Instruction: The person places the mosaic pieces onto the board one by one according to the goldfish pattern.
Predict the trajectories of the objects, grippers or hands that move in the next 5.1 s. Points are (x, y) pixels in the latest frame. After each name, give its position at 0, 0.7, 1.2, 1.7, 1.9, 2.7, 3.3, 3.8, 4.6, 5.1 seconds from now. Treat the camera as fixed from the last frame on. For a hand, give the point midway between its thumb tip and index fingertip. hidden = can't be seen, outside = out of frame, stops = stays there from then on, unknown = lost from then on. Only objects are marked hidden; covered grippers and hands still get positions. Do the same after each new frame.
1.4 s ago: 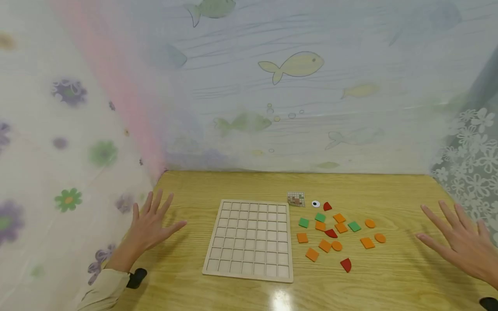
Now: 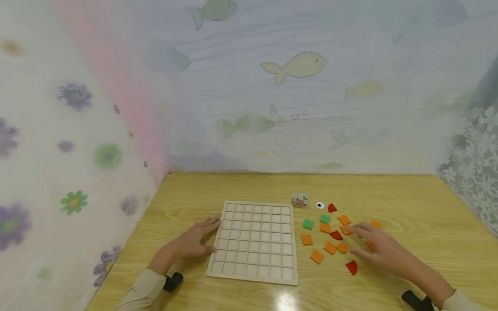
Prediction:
orange rounded mosaic piece: (342, 248) (341, 248) (338, 246) (309, 234) (300, 231) (265, 223) (240, 224) (228, 225) stops
right hand: (344, 239) (335, 252) (330, 246) (304, 236) (295, 232) (260, 224) (235, 225) (223, 226) (221, 225) (236, 225)

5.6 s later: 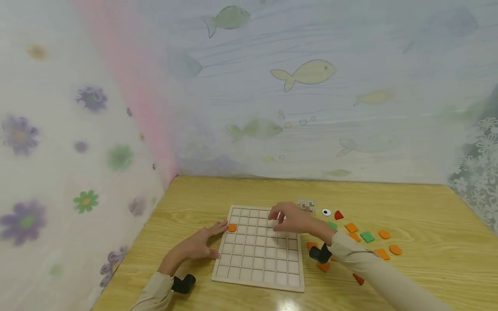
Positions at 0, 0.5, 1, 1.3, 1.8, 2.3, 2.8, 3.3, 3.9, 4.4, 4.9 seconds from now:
orange rounded mosaic piece: (384, 234) (384, 234) (384, 234) (384, 234) (384, 234) (384, 234) (385, 234) (381, 233) (380, 231) (361, 227) (341, 231)
right hand: (269, 224) (298, 224) (327, 219) (343, 219) (364, 224) (377, 232) (381, 235) (374, 235) (374, 232) (356, 228) (336, 232)

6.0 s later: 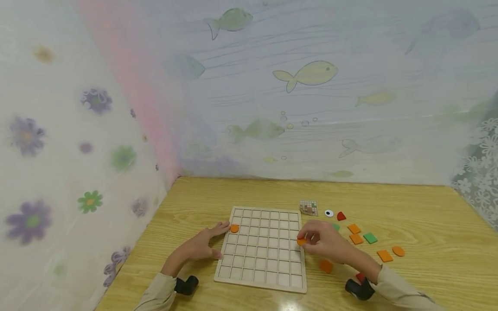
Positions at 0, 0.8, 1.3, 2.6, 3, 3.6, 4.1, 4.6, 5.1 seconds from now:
orange rounded mosaic piece: (301, 242) (268, 240) (250, 244) (230, 250) stops
right hand: (296, 243) (264, 241) (247, 245) (227, 251) (235, 251) (267, 242) (298, 240) (328, 239) (358, 235)

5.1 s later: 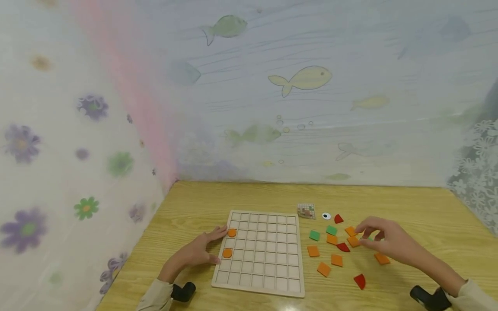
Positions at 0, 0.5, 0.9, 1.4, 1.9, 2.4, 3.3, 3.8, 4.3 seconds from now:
orange rounded mosaic piece: (395, 252) (395, 252) (395, 252) (395, 253) (392, 250) (389, 249) (344, 244) (319, 247) (297, 251)
right hand: (355, 237) (376, 246) (387, 250) (389, 255) (386, 252) (384, 251) (339, 243) (315, 246) (293, 251)

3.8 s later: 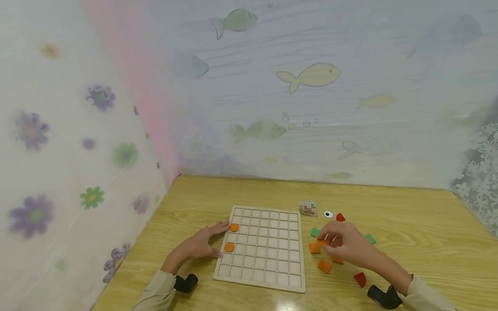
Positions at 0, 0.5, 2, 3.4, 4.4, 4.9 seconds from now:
orange rounded mosaic piece: (321, 244) (300, 246) (249, 251) (238, 259) stops
right hand: (317, 243) (296, 247) (245, 254) (239, 262) (278, 251) (302, 242)

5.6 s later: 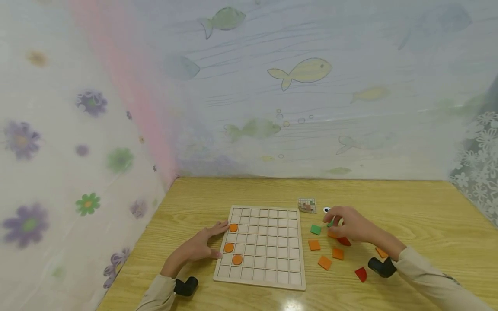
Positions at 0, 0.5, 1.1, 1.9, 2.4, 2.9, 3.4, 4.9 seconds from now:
red quarter-circle mosaic piece: (339, 214) (339, 214) (339, 214) (336, 214) (335, 212) (320, 213) (304, 221) (261, 229)
right hand: (323, 226) (335, 217) (335, 215) (333, 216) (333, 213) (319, 214) (303, 221) (259, 230)

